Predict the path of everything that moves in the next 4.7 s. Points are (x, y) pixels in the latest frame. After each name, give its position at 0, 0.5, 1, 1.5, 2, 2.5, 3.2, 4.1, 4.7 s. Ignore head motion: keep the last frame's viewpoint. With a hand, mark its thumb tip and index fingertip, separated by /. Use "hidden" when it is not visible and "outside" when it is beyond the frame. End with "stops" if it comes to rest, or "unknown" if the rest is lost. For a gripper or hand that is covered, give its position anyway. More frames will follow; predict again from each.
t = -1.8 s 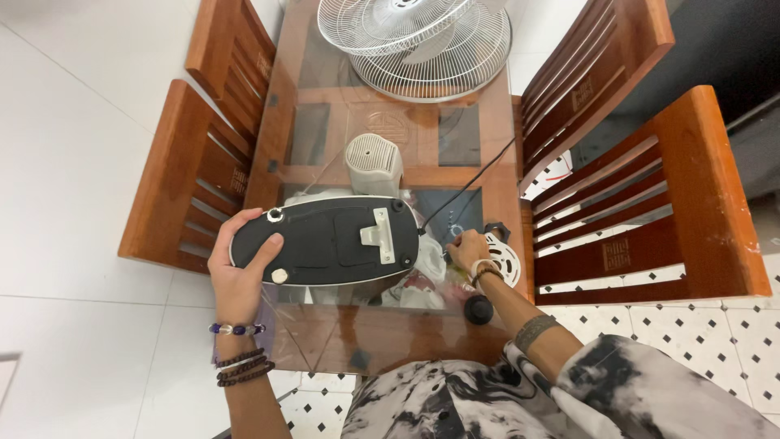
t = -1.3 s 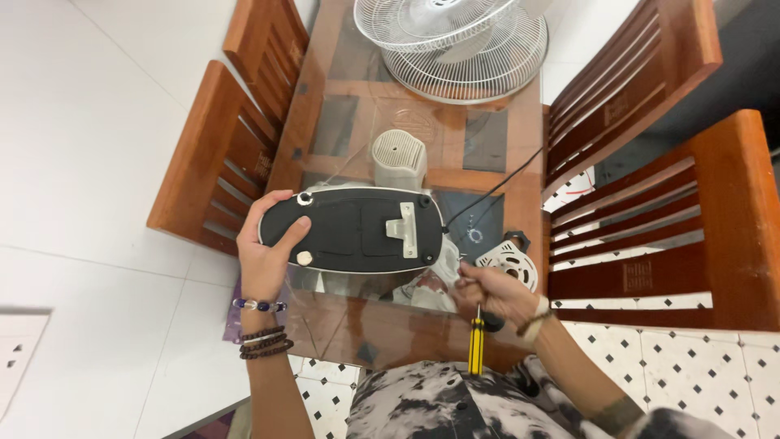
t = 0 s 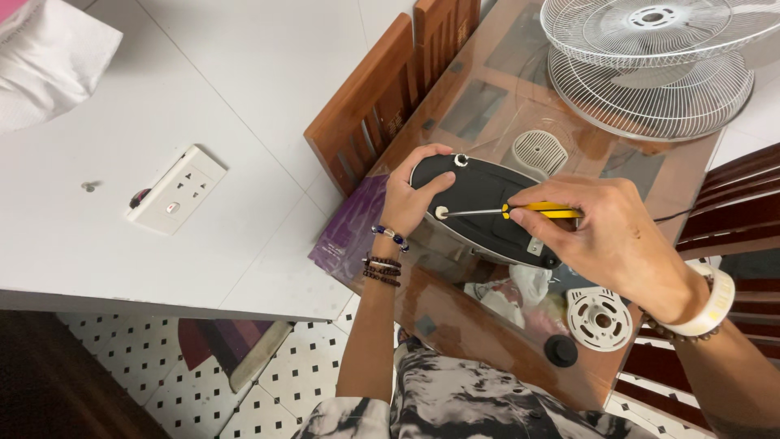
yellow and black screwdriver: (514, 211) (504, 213) (486, 182) (483, 184) (480, 186) (477, 187) (486, 184) (471, 167) (464, 180)
right hand: (518, 217)/(513, 200) (504, 216)/(506, 202) (482, 203)/(485, 162) (477, 213)/(495, 196) (479, 198)/(512, 191) (521, 205)/(479, 176) (480, 205)/(507, 184) (461, 145)/(506, 133) (440, 194)/(468, 160)

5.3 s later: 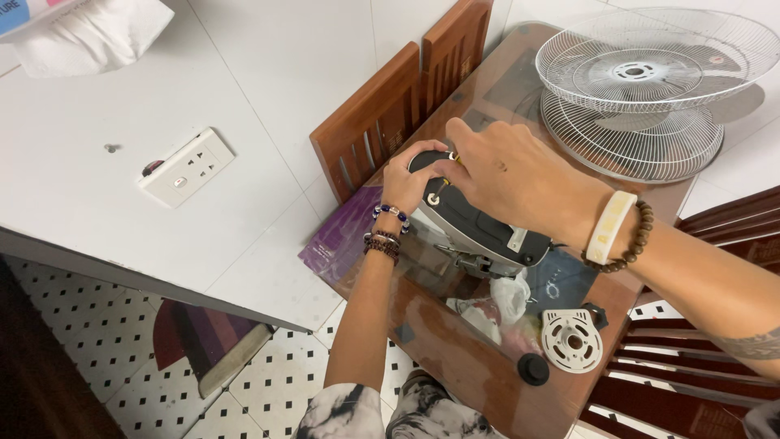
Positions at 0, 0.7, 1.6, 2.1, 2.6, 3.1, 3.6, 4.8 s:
yellow and black screwdriver: (446, 182) (462, 181) (480, 157) (483, 181) (502, 167) (494, 177) (504, 171) (491, 170)
fan body with black oval base: (475, 221) (481, 213) (485, 213) (489, 209) (493, 210) (490, 213) (494, 210) (493, 223)
left hand: (441, 168)/(442, 150) (442, 170)/(442, 152) (451, 167)/(452, 151) (457, 169)/(457, 151) stops
right hand: (435, 170)/(468, 155) (459, 174)/(486, 165) (463, 174)/(499, 149) (482, 182)/(505, 167) (504, 192)/(536, 175) (488, 192)/(500, 176) (496, 185)/(544, 164) (483, 194)/(500, 172)

